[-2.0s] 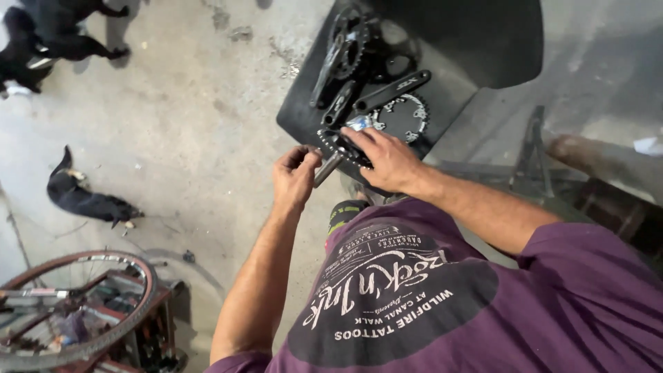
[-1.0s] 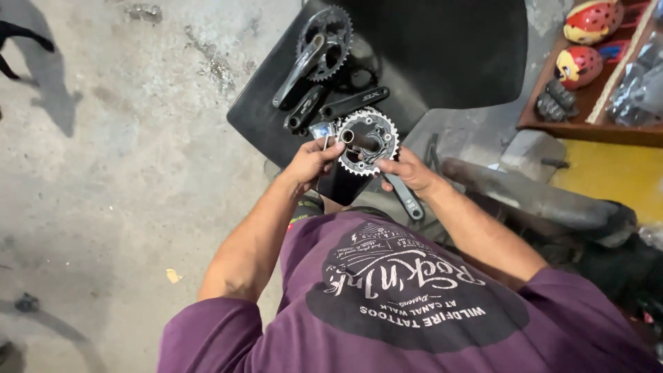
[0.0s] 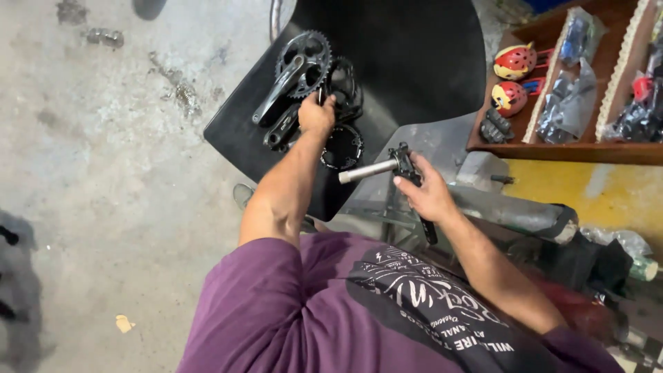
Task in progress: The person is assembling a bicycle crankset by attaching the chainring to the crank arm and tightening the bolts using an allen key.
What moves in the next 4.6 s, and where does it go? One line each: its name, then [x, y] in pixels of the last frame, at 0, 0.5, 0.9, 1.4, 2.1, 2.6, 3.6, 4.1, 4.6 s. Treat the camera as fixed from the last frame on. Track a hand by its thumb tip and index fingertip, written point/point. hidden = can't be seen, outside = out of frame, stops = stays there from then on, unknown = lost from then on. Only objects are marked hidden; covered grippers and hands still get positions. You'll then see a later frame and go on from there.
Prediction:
black crank arm with steel spindle: [402, 168] [398, 171] [391, 170] [327, 187] [285, 246] [234, 287] [215, 278] [178, 307] outside
black chainring with white pattern: [340, 147] [340, 147] [340, 147] [340, 147] [340, 147] [348, 147] [387, 132] [344, 169] [285, 361]
allen key: [289, 155] [314, 147] [333, 141] [325, 143] [325, 143] [325, 143] hidden hidden hidden
left hand: [333, 99]/[324, 96] [312, 154]/[305, 141] [324, 165]/[330, 149] [331, 175]/[334, 183] [295, 246]/[287, 237] [264, 289]/[219, 269] [241, 289]/[187, 265] [207, 319]/[165, 292] outside
right hand: [397, 183]/[410, 161] [393, 183]/[403, 161] [385, 186]/[394, 160] [328, 208]/[327, 166] [346, 152]/[357, 129] [358, 149]/[367, 135] [390, 138]/[402, 133] [389, 150]/[394, 137] [350, 245]/[346, 251]

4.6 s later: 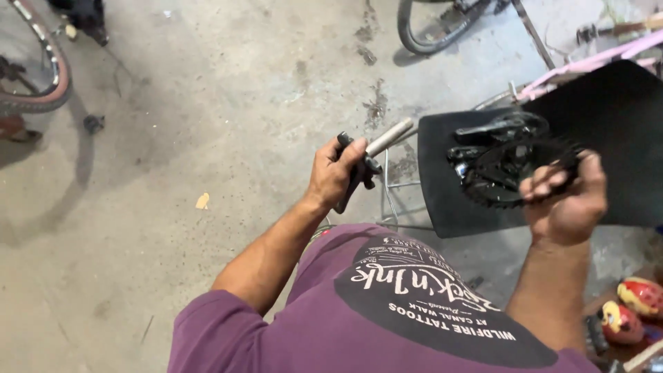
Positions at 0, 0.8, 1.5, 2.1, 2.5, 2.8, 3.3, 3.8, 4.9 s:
black crank arm with steel spindle: [358, 161] [350, 202] [264, 291] outside outside outside [247, 362] [266, 340] [222, 342]
black chainring with white pattern: [521, 173] [363, 250] [292, 347] outside [203, 320] [221, 330] [238, 349] [257, 346] [205, 349]
left hand: [363, 141]/[361, 157] [330, 196]/[328, 182] [251, 258]/[238, 252] outside/[70, 353] outside outside outside/[197, 358] [291, 361]/[222, 351] [220, 358]/[213, 333]
right hand: [589, 159]/[569, 172] [362, 251]/[378, 248] [311, 345]/[327, 327] outside/[166, 344] [223, 265]/[215, 266] [244, 274]/[228, 274] [269, 288]/[253, 283] [297, 279]/[283, 276] [248, 317]/[242, 295]

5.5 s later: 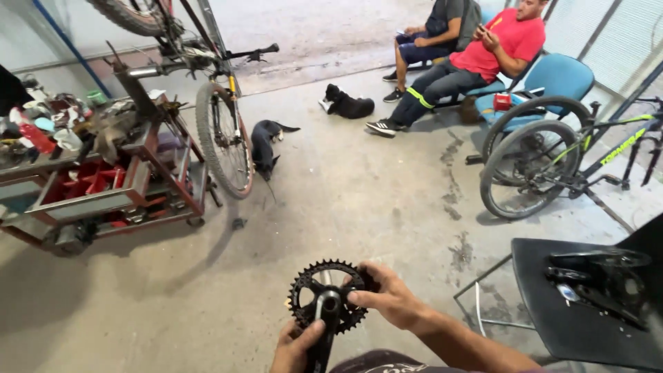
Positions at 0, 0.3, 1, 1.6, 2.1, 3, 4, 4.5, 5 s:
black crank arm with steel spindle: [328, 309] [319, 308] [327, 266] [406, 262] [418, 240] [435, 277] [453, 274] [446, 289] [440, 287]
black chainring with white pattern: [328, 296] [321, 293] [326, 261] [397, 256] [423, 239] [429, 268] [446, 267] [439, 280] [434, 278]
left hand: [322, 319]/[327, 306] [323, 323]/[320, 316] [330, 293]/[321, 297] [420, 289]/[392, 256] [438, 269]/[425, 239] [404, 275]/[398, 276] [416, 271]/[412, 269] [406, 287]/[400, 284] [399, 293]/[393, 288]
right hand: [349, 295]/[346, 282] [347, 290]/[345, 271] [354, 252]/[355, 226] [413, 244]/[411, 223] [436, 272]/[410, 235] [457, 289]/[420, 279] [465, 274]/[450, 280] [469, 282]/[448, 279] [466, 275]/[445, 275]

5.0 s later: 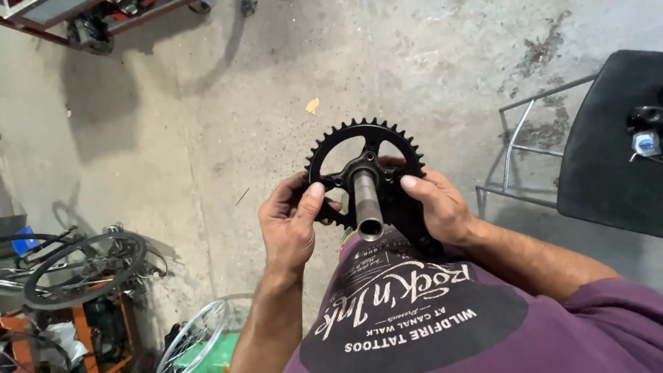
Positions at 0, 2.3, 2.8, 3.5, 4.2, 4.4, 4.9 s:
black crank arm with steel spindle: [369, 189] [471, 85] [554, 161] [593, 256] [619, 284] [658, 285] outside
black chainring with white pattern: [366, 175] [475, 61] [566, 147] [603, 253] [627, 282] outside outside
right hand: [404, 183]/[375, 178] [499, 87]/[482, 84] [573, 172]/[567, 154] [607, 269]/[598, 262] [628, 306]/[624, 294] outside/[661, 288] outside

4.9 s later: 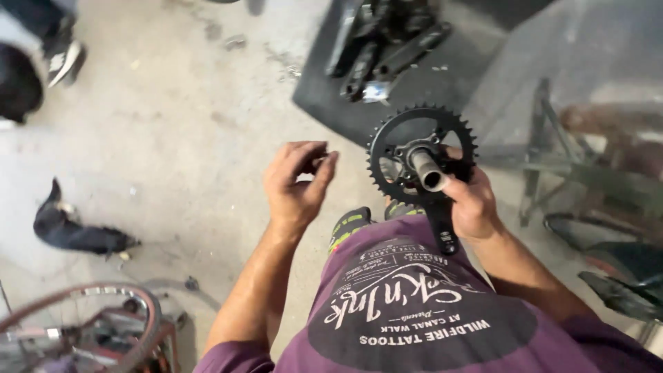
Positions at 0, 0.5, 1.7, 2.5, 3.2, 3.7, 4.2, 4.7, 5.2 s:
black crank arm with steel spindle: [426, 170] [306, 272] [268, 351] [251, 301] [260, 243] [265, 233] [279, 229] [281, 240] [282, 251]
black chainring with white pattern: [422, 154] [294, 262] [255, 343] [242, 294] [247, 240] [255, 230] [266, 227] [269, 237] [270, 246]
small chainring bolt: [325, 155] [231, 319] outside [196, 355] [201, 316] [211, 300] [217, 307] [225, 315] [234, 312]
left hand: [336, 154]/[327, 143] [234, 326]/[227, 325] outside [203, 357]/[193, 354] [199, 318]/[199, 316] [215, 299]/[207, 302] [221, 296]/[210, 293] [233, 314]/[224, 319] [242, 315]/[236, 317]
right hand: [431, 174]/[431, 155] [320, 271]/[311, 251] [271, 346]/[258, 328] [259, 286]/[246, 277] [263, 228]/[245, 219] [270, 218]/[251, 207] [283, 211]/[264, 203] [284, 220]/[265, 212] [286, 230]/[267, 224]

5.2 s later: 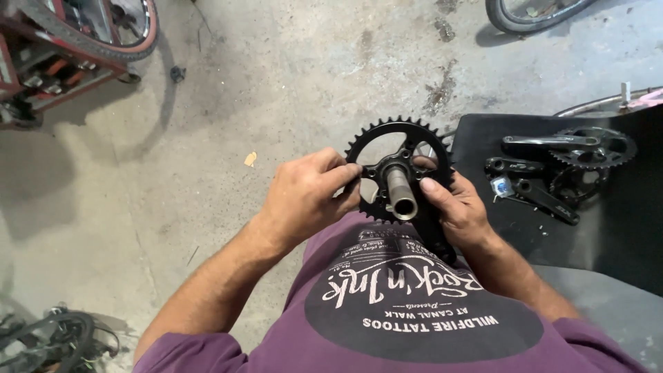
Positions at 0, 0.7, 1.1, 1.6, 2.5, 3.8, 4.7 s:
black crank arm with steel spindle: [398, 182] [388, 185] [363, 173] [370, 170] [504, 328] [496, 202] [351, 133]
black chainring with white pattern: [398, 170] [389, 173] [367, 162] [376, 161] [515, 324] [508, 192] [348, 119]
allen key: [515, 201] [515, 201] hidden hidden [516, 200] [650, 173] [217, 55]
small chainring bolt: [360, 171] [351, 174] [321, 156] [353, 145] [508, 292] [485, 161] hidden
left hand: [359, 179]/[357, 174] [348, 179]/[351, 166] [326, 159]/[331, 138] [344, 150]/[351, 137] [472, 198]/[471, 197] [486, 133]/[500, 135] [291, 115]/[300, 107]
right hand: [427, 180]/[418, 159] [411, 184]/[403, 162] [388, 175]/[383, 151] [390, 181]/[396, 161] [512, 346]/[521, 338] [518, 217]/[525, 197] [362, 135]/[357, 120]

